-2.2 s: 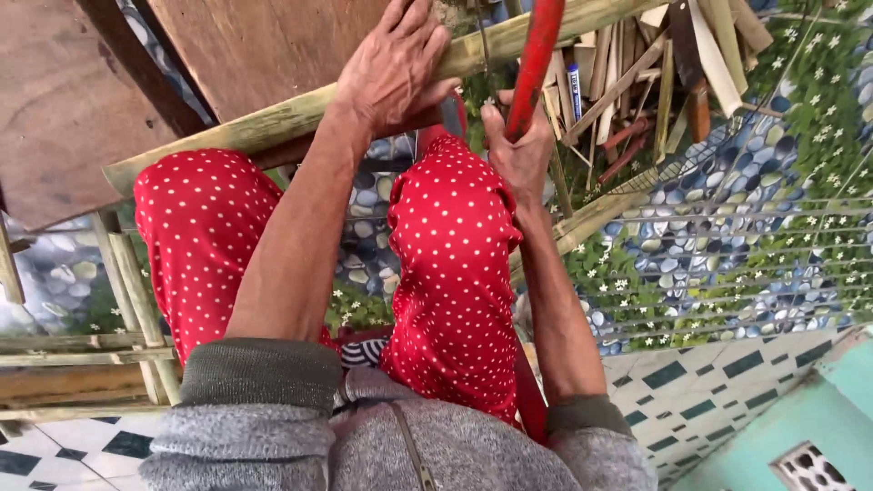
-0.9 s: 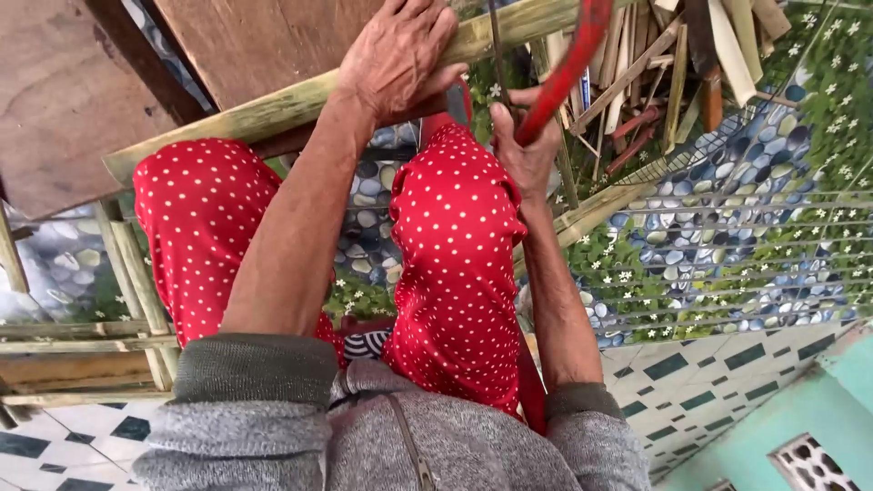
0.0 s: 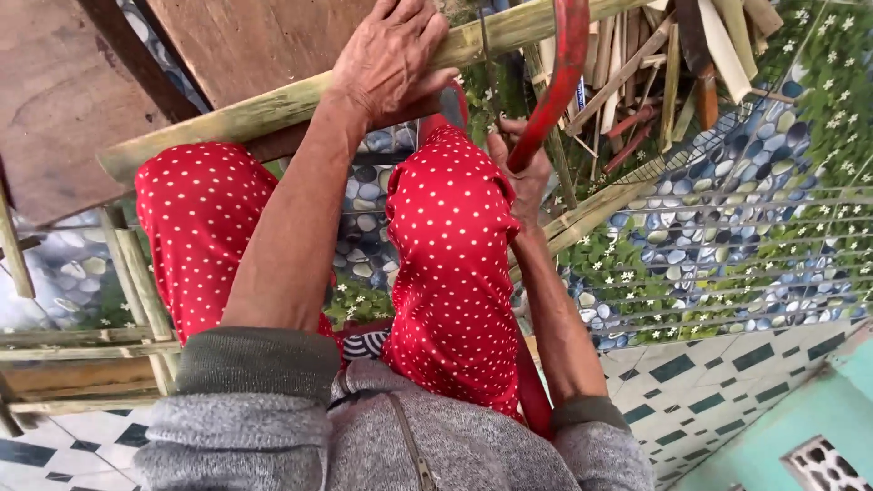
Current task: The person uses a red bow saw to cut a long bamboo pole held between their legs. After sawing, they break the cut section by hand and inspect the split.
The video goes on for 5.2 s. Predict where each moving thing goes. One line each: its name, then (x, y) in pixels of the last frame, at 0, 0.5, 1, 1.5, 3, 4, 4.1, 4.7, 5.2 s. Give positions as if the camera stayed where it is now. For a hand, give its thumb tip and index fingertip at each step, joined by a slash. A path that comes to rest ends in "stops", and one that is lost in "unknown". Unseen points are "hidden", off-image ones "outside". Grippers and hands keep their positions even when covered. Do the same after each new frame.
red bow saw: (569, 41) (583, 85) (583, 22) (595, 55) (585, 46) (856, 122) (854, 106) outside outside
left hand: (456, 71)/(429, 36) (459, 71)/(436, 28) (461, 77)/(434, 33) (459, 68)/(431, 22) (455, 66)/(427, 26) (459, 68)/(422, 24) (458, 67)/(423, 19) (458, 67)/(428, 25) (448, 76)/(443, 31)
right hand: (491, 139)/(500, 128) (519, 246)/(526, 238) (489, 134)/(500, 134) (510, 213)/(521, 212) (501, 190)/(506, 172) (618, 181)/(632, 175) (643, 185)/(659, 180) (636, 113)/(673, 70) (160, 126)/(134, 127)

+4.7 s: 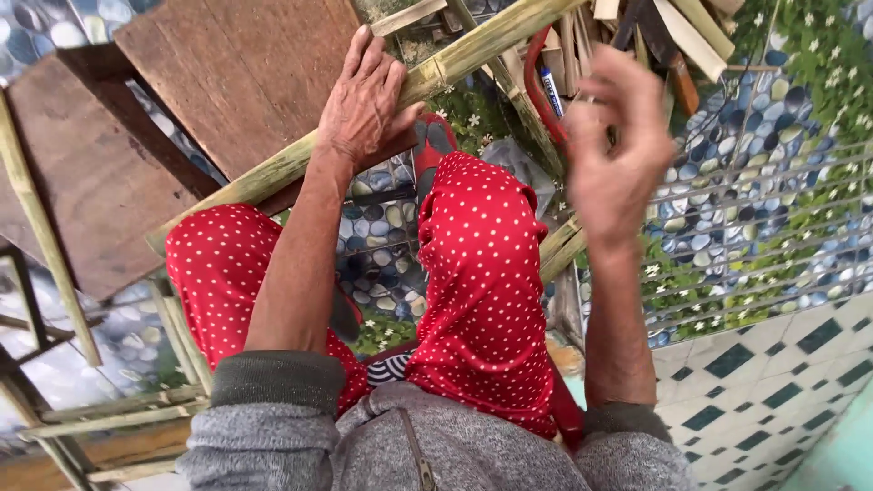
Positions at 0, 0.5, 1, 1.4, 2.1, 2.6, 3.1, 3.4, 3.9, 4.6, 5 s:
long wide split bamboo strip: (382, 104) (387, 112) (353, 120) (353, 132) (119, 159) (38, 226) (29, 215) (32, 208) (51, 198) (70, 213) (41, 208)
left hand: (428, 102)/(396, 73) (420, 111)/(409, 75) (349, 144)/(333, 111) (329, 151)/(335, 134) (132, 162)/(88, 166) (167, 235)/(95, 185) (172, 171)/(98, 183) (170, 168)/(101, 179) (181, 165)/(112, 174) (126, 136)/(111, 173) (173, 191)/(84, 149)
right hand: (565, 108)/(586, 67) (181, 191)/(162, 195) (192, 201)/(175, 207) (179, 123)/(197, 125) (225, 141)/(187, 89) (228, 186)/(199, 147) (138, 186)/(182, 154) (151, 176)/(189, 156) (165, 159)/(205, 145) (196, 150)/(133, 131) (183, 154)/(118, 121)

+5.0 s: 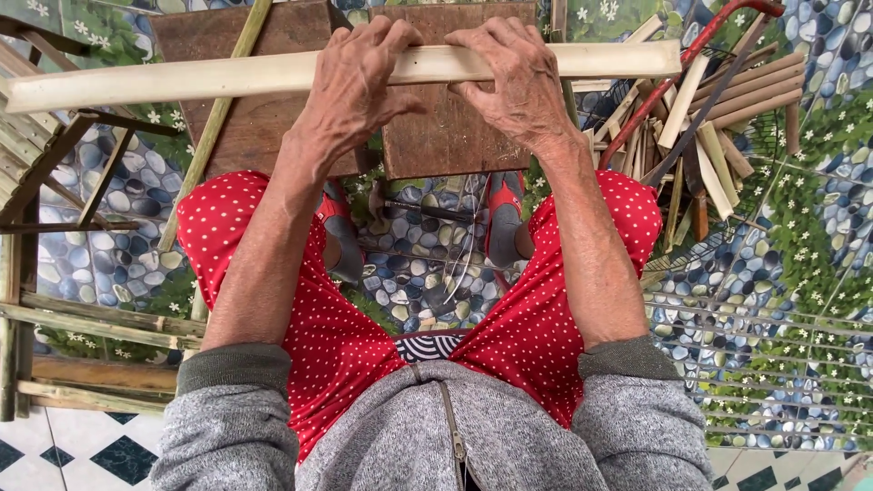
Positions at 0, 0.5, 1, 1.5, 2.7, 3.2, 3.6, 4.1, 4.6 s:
long wide split bamboo strip: (348, 70) (352, 64) (345, 64) (339, 59) (346, 83) stops
left hand: (425, 101)/(411, 44) (396, 74)/(407, 37) (406, 79)/(410, 38) (395, 67)/(412, 34) (431, 73)/(403, 68) (434, 75)/(396, 71) (414, 45)/(398, 72) (426, 60)/(398, 70) (425, 73)/(402, 65)
right hand: (457, 78)/(453, 36) (449, 67)/(451, 27) (450, 69)/(451, 34) (450, 62)/(449, 26) (443, 71)/(468, 51) (438, 87)/(462, 57) (435, 96)/(458, 62) (431, 97)/(457, 61) (433, 87)/(457, 57)

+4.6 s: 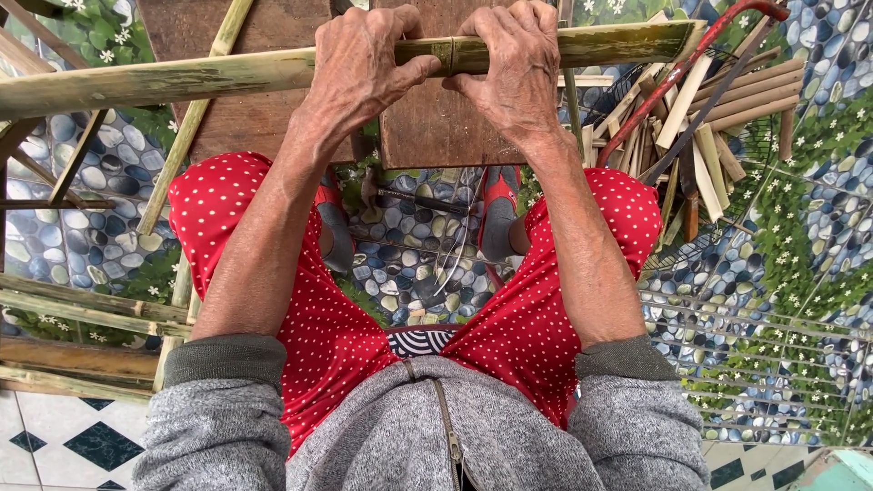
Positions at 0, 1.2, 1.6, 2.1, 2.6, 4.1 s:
left hand: (432, 59)/(407, 49) (432, 41)/(419, 50) (420, 47)/(421, 48) (422, 52)/(405, 53) (416, 55)/(409, 54) (421, 60)/(415, 56)

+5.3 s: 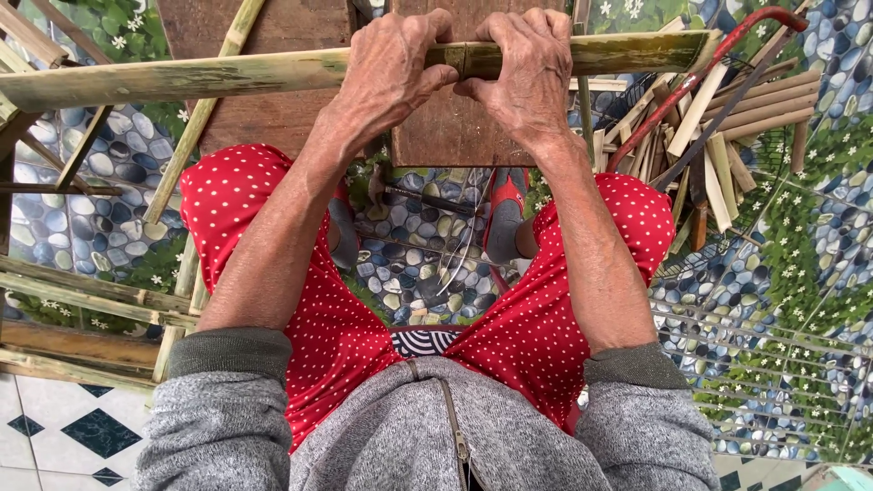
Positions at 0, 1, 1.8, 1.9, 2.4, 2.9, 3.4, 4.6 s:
long wide split bamboo strip: (357, 67) (367, 63) (399, 61) (404, 62) (406, 57) (426, 64) (429, 78) (416, 79)
left hand: (455, 72)/(436, 47) (456, 67)/(441, 47) (460, 59)/(447, 44) (458, 62)/(450, 47) (470, 66)/(466, 35) (469, 79)/(472, 52) (457, 91)/(468, 67) (455, 96)/(441, 74)
right hand: (455, 87)/(483, 50) (450, 90)/(480, 49) (442, 90)/(490, 55) (445, 94)/(492, 59) (451, 94)/(490, 57) (463, 101)/(484, 62) (461, 112)/(480, 77) (476, 89)/(474, 80)

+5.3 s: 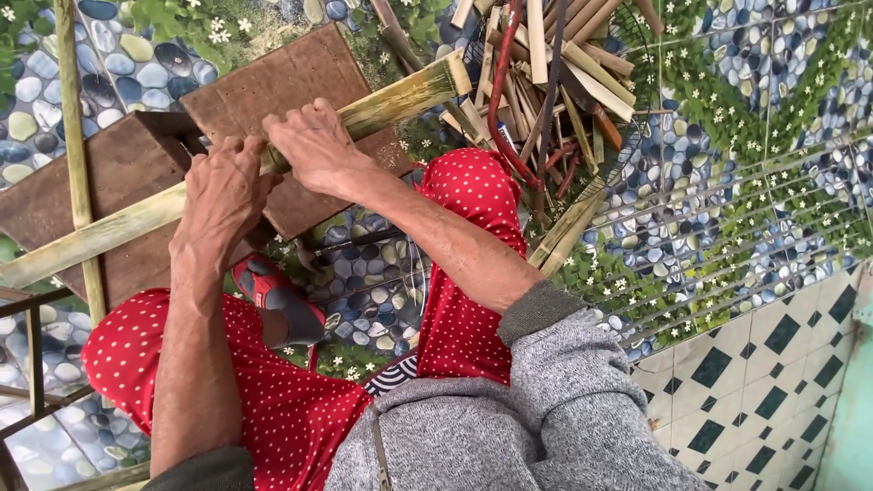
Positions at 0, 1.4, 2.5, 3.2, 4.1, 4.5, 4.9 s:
left hand: (276, 182)/(261, 153) (285, 183)/(263, 157) (289, 180)/(264, 150) (287, 185)/(262, 164) (285, 189)/(261, 168) stops

